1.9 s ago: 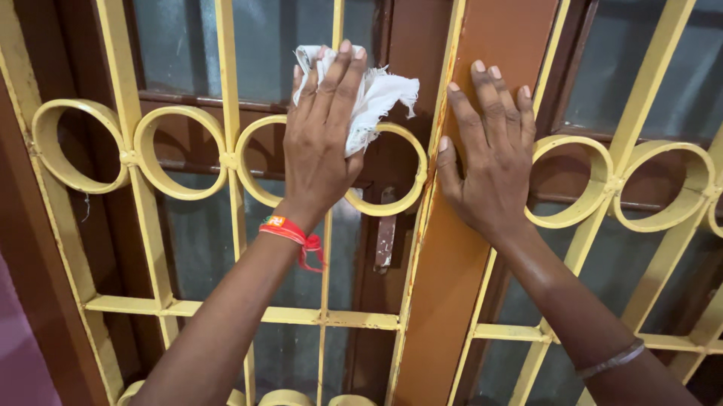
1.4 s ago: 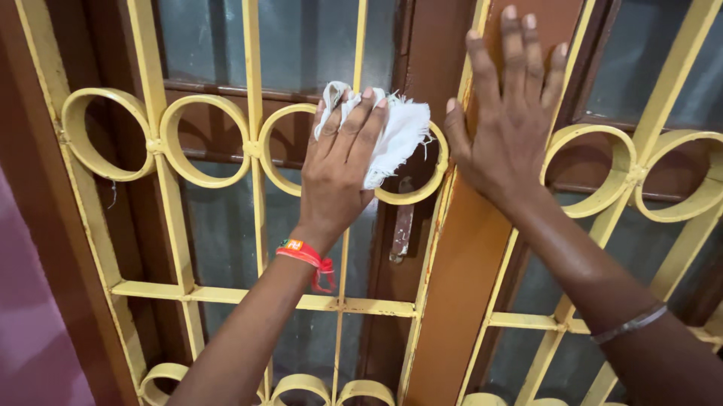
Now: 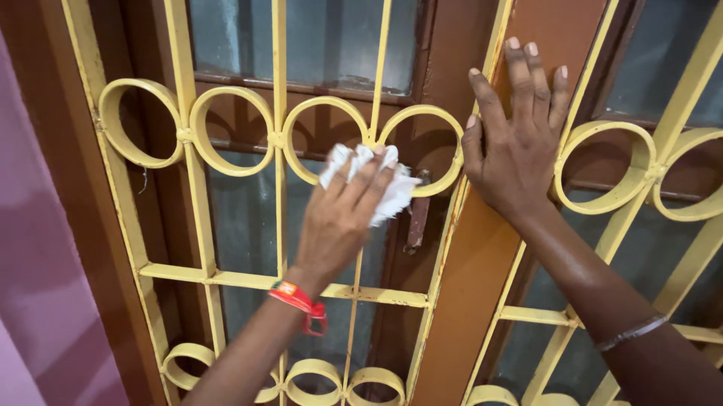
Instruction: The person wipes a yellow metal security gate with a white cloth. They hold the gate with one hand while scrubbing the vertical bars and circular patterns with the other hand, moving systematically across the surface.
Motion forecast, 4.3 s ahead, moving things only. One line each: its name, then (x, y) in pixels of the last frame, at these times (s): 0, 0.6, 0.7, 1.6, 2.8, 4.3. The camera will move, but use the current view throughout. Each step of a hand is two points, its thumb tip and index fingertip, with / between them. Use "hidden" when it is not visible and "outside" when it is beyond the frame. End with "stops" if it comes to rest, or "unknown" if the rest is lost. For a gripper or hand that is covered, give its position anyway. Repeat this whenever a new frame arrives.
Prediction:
white cloth: (368, 180) (287, 132) (285, 138) (351, 146) (411, 119) (517, 76)
left hand: (363, 196)/(387, 156) (295, 168)/(293, 113) (294, 182)/(291, 127) (354, 147)/(350, 142) (404, 142)/(434, 88) (576, 118)/(569, 39)
right hand: (472, 121)/(474, 77) (473, 126)/(471, 90) (473, 124)/(472, 92) (469, 127)/(466, 94) (476, 123)/(517, 68) (564, 129)/(579, 74)

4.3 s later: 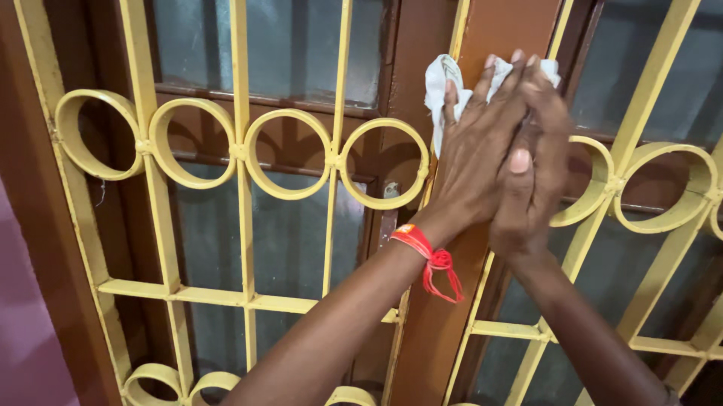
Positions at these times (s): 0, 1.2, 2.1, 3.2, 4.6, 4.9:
white cloth: (483, 96) (461, 177) (519, 78) (464, 185) (462, 167) (457, 248)
left hand: (541, 137)/(530, 61) (371, 122)/(323, 59) (370, 134)/(331, 72) (367, 136)/(326, 72) stops
right hand: (526, 150)/(539, 96) (446, 204)/(437, 161) (499, 119)/(486, 73) (453, 216)/(430, 184) (438, 208)/(428, 164) (450, 278)/(422, 245)

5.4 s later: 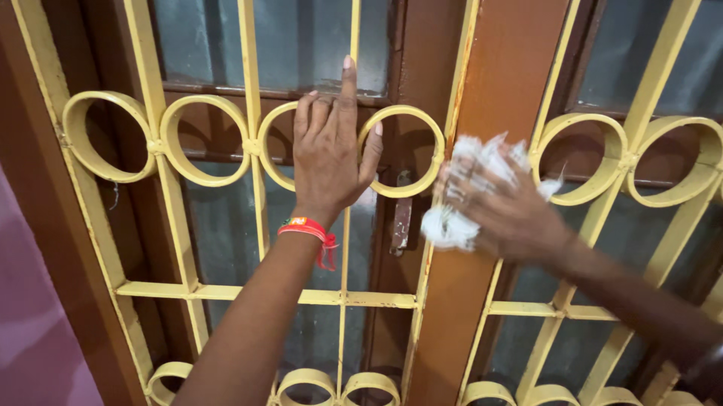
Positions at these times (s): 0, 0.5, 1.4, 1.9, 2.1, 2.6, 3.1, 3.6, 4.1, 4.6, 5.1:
white cloth: (481, 189) (506, 84) (465, 196) (481, 121) (489, 84) (391, 191) (376, 192) (395, 121) (452, 80) (480, 171) (477, 120)
left hand: (379, 125)/(339, 63) (382, 123)/(342, 59) (382, 122)/(342, 58) (379, 125)/(339, 62) (379, 127)/(345, 63) (346, 131)/(323, 88) (340, 131)/(322, 91) (338, 133)/(320, 90) (342, 135)/(321, 93) (400, 112)/(342, 45) (393, 130)/(348, 56)
right hand: (458, 237)/(439, 196) (480, 131)/(474, 80) (449, 231)/(434, 186) unknown

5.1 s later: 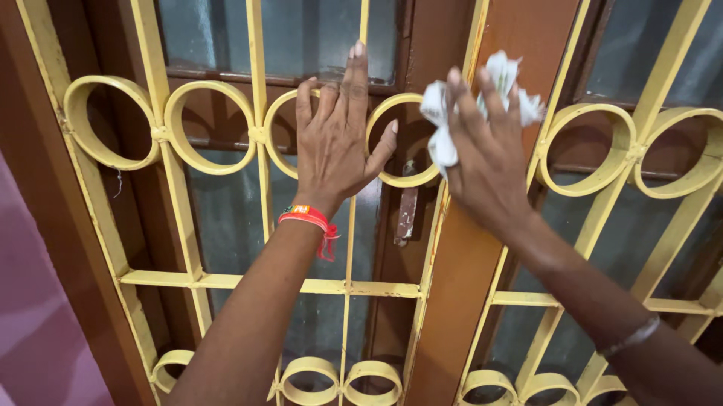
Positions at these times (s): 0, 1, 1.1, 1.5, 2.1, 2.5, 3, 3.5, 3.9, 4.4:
white cloth: (477, 113) (460, 185) (462, 203) (511, 78) (501, 126) (470, 114) (518, 61) (443, 208) (519, 12) (449, 193)
left hand: (393, 122)/(349, 48) (381, 120)/(349, 51) (380, 120)/(347, 50) (381, 121)/(346, 50) (379, 120)/(345, 48) (380, 118)/(345, 47) (380, 115)/(346, 43) (386, 115)/(338, 40) (396, 131)/(343, 49) (375, 149)/(349, 61)
right hand: (448, 145)/(445, 99) (438, 226)/(426, 177) (444, 240)/(429, 194) (479, 121)/(477, 68) (464, 165)/(469, 122) (452, 161)/(421, 135) (484, 121)/(473, 67) (452, 244)/(416, 211) (482, 74)/(468, 12) (445, 232)/(420, 192)

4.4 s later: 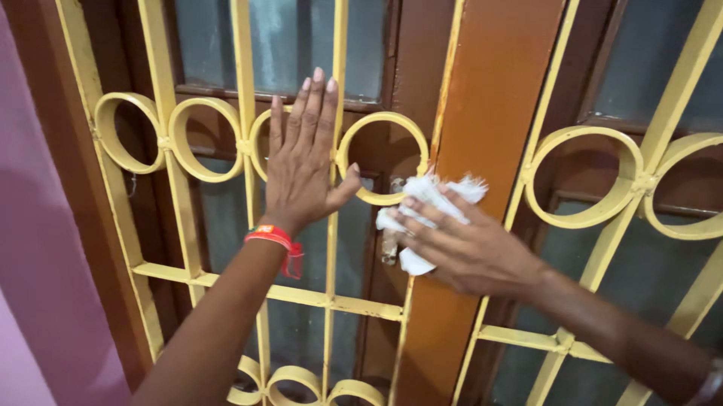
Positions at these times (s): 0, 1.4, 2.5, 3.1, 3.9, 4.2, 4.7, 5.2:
white cloth: (427, 219) (462, 162) (451, 207) (494, 70) (433, 242) (505, 158) (517, 167) (529, 173)
left hand: (354, 169)/(325, 83) (347, 175)/(323, 94) (350, 177)/(320, 96) (353, 174)/(324, 97) (373, 154)/(323, 92) (433, 151)/(385, 88) (477, 187)/(450, 100) (491, 200)/(456, 98)
right hand: (422, 258)/(395, 215) (436, 209)/(428, 154) (416, 251)/(417, 193) (458, 95)/(480, 27) (429, 270)/(409, 242) (489, 196)/(473, 174) (488, 197)/(476, 160) (501, 212)/(486, 179)

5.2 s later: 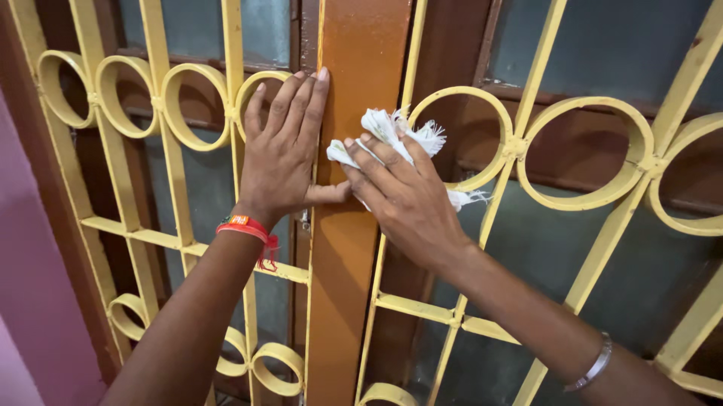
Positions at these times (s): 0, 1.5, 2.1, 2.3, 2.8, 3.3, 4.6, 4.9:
white cloth: (393, 156) (316, 127) (316, 160) (316, 107) (325, 152) (335, 128) (335, 57) (328, 160)
left hand: (364, 183)/(317, 74) (343, 152)/(325, 83) (367, 206)/(347, 131) (363, 146)/(355, 86) (357, 190)/(359, 133) (370, 173)/(366, 107) (383, 97)/(361, 20) (363, 191)/(358, 129)
right hand: (366, 194)/(347, 159) (379, 123)/(358, 75) (386, 113)/(413, 84) (383, 112)/(416, 81) (393, 114)/(419, 86) (400, 114)/(418, 93) stops

